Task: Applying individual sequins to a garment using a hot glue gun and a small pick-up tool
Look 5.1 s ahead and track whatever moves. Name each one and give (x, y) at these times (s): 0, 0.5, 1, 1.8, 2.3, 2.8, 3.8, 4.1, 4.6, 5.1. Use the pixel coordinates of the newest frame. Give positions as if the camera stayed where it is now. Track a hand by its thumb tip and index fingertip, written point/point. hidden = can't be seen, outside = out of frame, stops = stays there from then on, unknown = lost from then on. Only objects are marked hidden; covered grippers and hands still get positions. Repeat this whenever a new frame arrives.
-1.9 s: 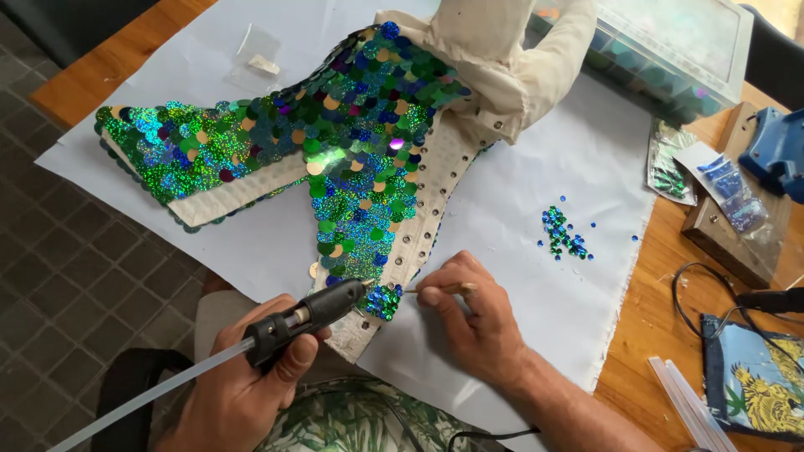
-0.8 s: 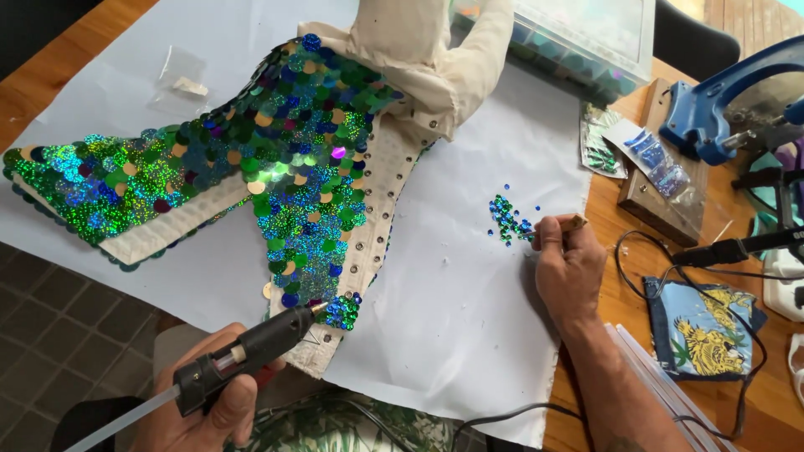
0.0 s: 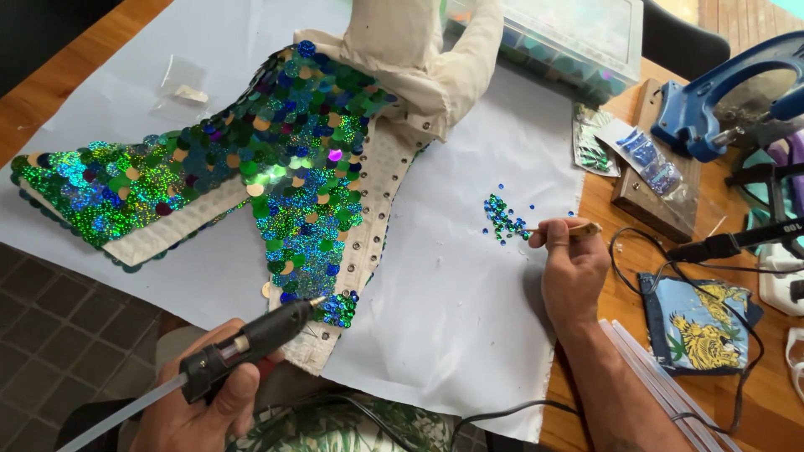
black hot glue gun: (249, 345) (255, 334) (257, 336) (256, 337) (256, 336) (260, 336) (306, 342) (339, 302) (332, 297) (297, 310)
thin wooden pick-up tool: (564, 231) (507, 249) (488, 255) (489, 257) (494, 253) (469, 269) (446, 321) (459, 348) (462, 298) (498, 261)
small green sequin: hidden (472, 259) (467, 259) (457, 258) (450, 262) (442, 266) (404, 307) (403, 326) (377, 335) (358, 343)
left hand: (237, 371)/(226, 312) (257, 355)/(280, 330) (263, 352)/(285, 343) (260, 352)/(285, 342) (260, 353)/(284, 339) (261, 356)/(287, 343) (334, 376)/(341, 331) (394, 339)/(383, 330) (378, 327)/(374, 323) (348, 335)/(342, 334)
right hand: (555, 221)/(545, 227) (502, 243)/(497, 255) (497, 249)/(488, 255) (483, 254)/(471, 257) (490, 251)/(481, 254) (469, 267)/(458, 268) (441, 319)/(430, 314) (446, 343)/(438, 335) (465, 303)/(457, 300) (475, 261)/(481, 237)

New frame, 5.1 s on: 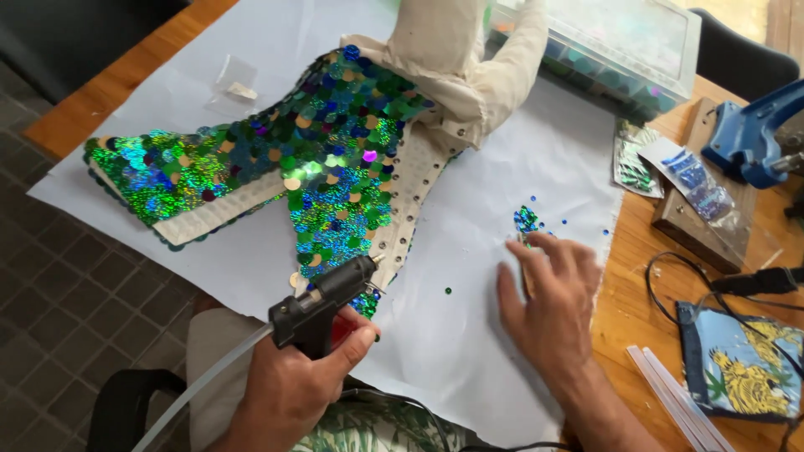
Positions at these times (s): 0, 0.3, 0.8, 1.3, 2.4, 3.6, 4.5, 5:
black hot glue gun: (322, 299) (339, 331) (305, 365) (267, 340) (268, 347) (276, 339) stops
thin wooden pick-up tool: (524, 266) (449, 284) (449, 284) (449, 284) (455, 291) (333, 326) (340, 332) (331, 328)
small green sequin: (377, 338) (391, 364) (384, 357) stops
left hand: (368, 329)/(363, 328) (380, 358)/(363, 347) (325, 386)/(318, 342) (276, 365)/(266, 316) (302, 357)/(309, 349) stops
right hand: (501, 267)/(508, 244) (397, 369)/(387, 352) (425, 337)/(418, 326) (494, 299)/(514, 301) (497, 314)/(492, 301) (390, 333)/(394, 327) (396, 326)/(385, 305) (391, 319)/(384, 302)

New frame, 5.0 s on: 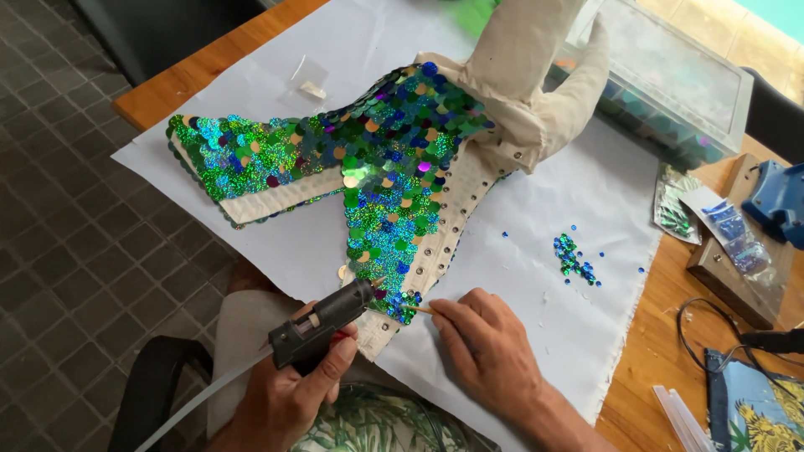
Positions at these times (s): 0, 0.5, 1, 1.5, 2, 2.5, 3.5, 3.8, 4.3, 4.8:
black hot glue gun: (319, 323) (322, 321) (336, 312) (345, 300) stops
thin wooden pick-up tool: (427, 311) (423, 311) (424, 316) (461, 343) (427, 311) (413, 326) (430, 310) (435, 306) (425, 316) (422, 325)
left hand: (348, 343)/(354, 337) (349, 343)/(355, 336) (362, 332)/(361, 333) (366, 325)/(367, 318) (365, 329)/(369, 323) stops
right hand: (437, 321)/(430, 303) (429, 324)/(427, 310) (429, 328)/(429, 324) (471, 346)/(458, 350) (434, 319)/(429, 313) (423, 331)/(418, 328) (424, 351)/(422, 352) (446, 313)/(436, 306) (434, 326)/(428, 312) (428, 337)/(429, 328)

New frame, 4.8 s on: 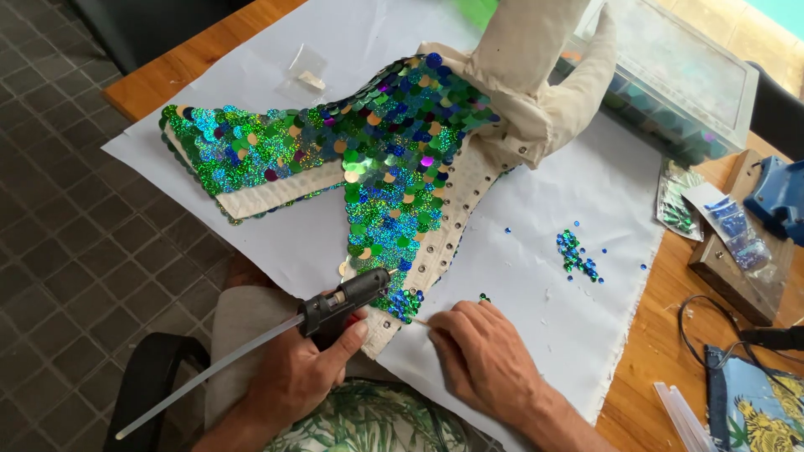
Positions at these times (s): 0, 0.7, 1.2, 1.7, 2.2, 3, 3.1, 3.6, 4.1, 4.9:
black hot glue gun: (343, 299) (344, 298) (341, 298) (342, 300) (343, 299) (323, 297) (319, 296) (321, 295) (327, 298) (330, 298)
thin wooden pick-up tool: (425, 324) (424, 314) (451, 294) (426, 305) (429, 300) (419, 303) (416, 304) (410, 313) stops
left hand: (361, 327)/(365, 320) (361, 326)/(366, 319) (361, 326)/(366, 319) (362, 327)/(365, 322) (361, 327)/(365, 321) (345, 323)/(354, 314) (342, 322)/(351, 311) (342, 324)/(354, 308) (347, 324)/(355, 317) (350, 325)/(357, 316)
right hand: (430, 336)/(431, 326) (427, 324)/(430, 313) (460, 307)/(455, 283) (441, 321)/(433, 302) (436, 315)/(436, 303) (425, 318)/(426, 302) (424, 324)/(422, 301) (419, 330)/(422, 311) (418, 334)/(422, 322) (419, 329)/(423, 318)

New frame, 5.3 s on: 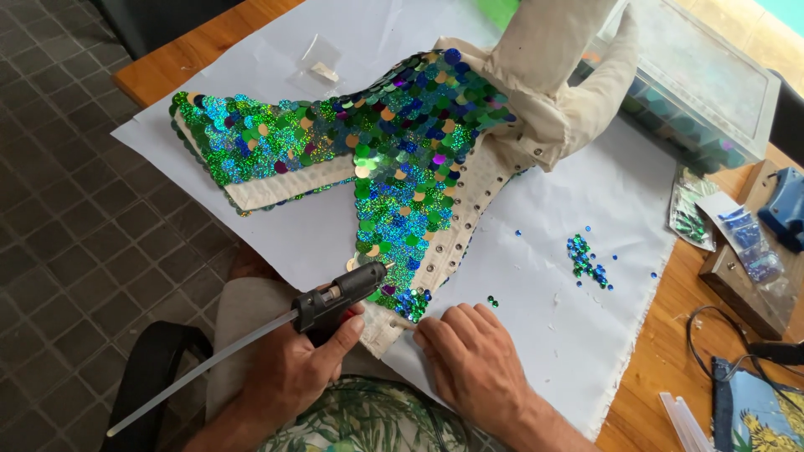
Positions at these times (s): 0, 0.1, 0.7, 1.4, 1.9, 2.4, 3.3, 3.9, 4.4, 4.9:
thin wooden pick-up tool: (411, 330) (409, 333) (428, 295) (435, 289) (425, 298) (414, 303) (422, 294) (415, 304) (423, 299) (415, 312)
right hand: (417, 338)/(422, 331) (416, 343)/(420, 335) (446, 303)/(439, 300) (440, 297)/(442, 284) (436, 307)/(437, 298) (429, 312)/(426, 303) (434, 307)/(427, 294) (426, 320)/(425, 307) (436, 321)/(428, 304) (426, 326)/(426, 314)

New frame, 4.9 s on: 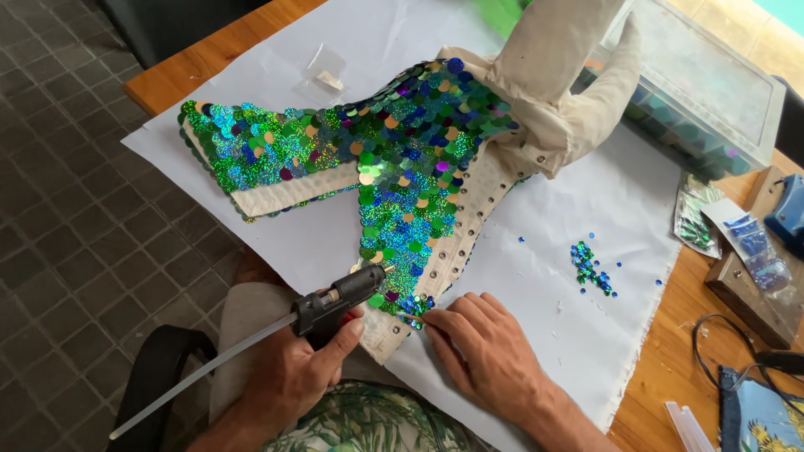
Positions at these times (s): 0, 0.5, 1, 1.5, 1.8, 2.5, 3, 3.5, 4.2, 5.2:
thin wooden pick-up tool: (416, 318) (424, 368) (448, 307) (463, 299) (450, 312) (444, 306) (435, 313) (435, 306) (432, 308) hidden
right hand: (427, 332)/(426, 319) (443, 356)/(428, 361) (462, 315)/(454, 304) (481, 300)/(477, 301) (465, 314)/(459, 308) (461, 316)/(451, 297) (448, 327)/(446, 310) (452, 319)/(446, 302) (447, 320)/(445, 314) (641, 270)/(613, 274)

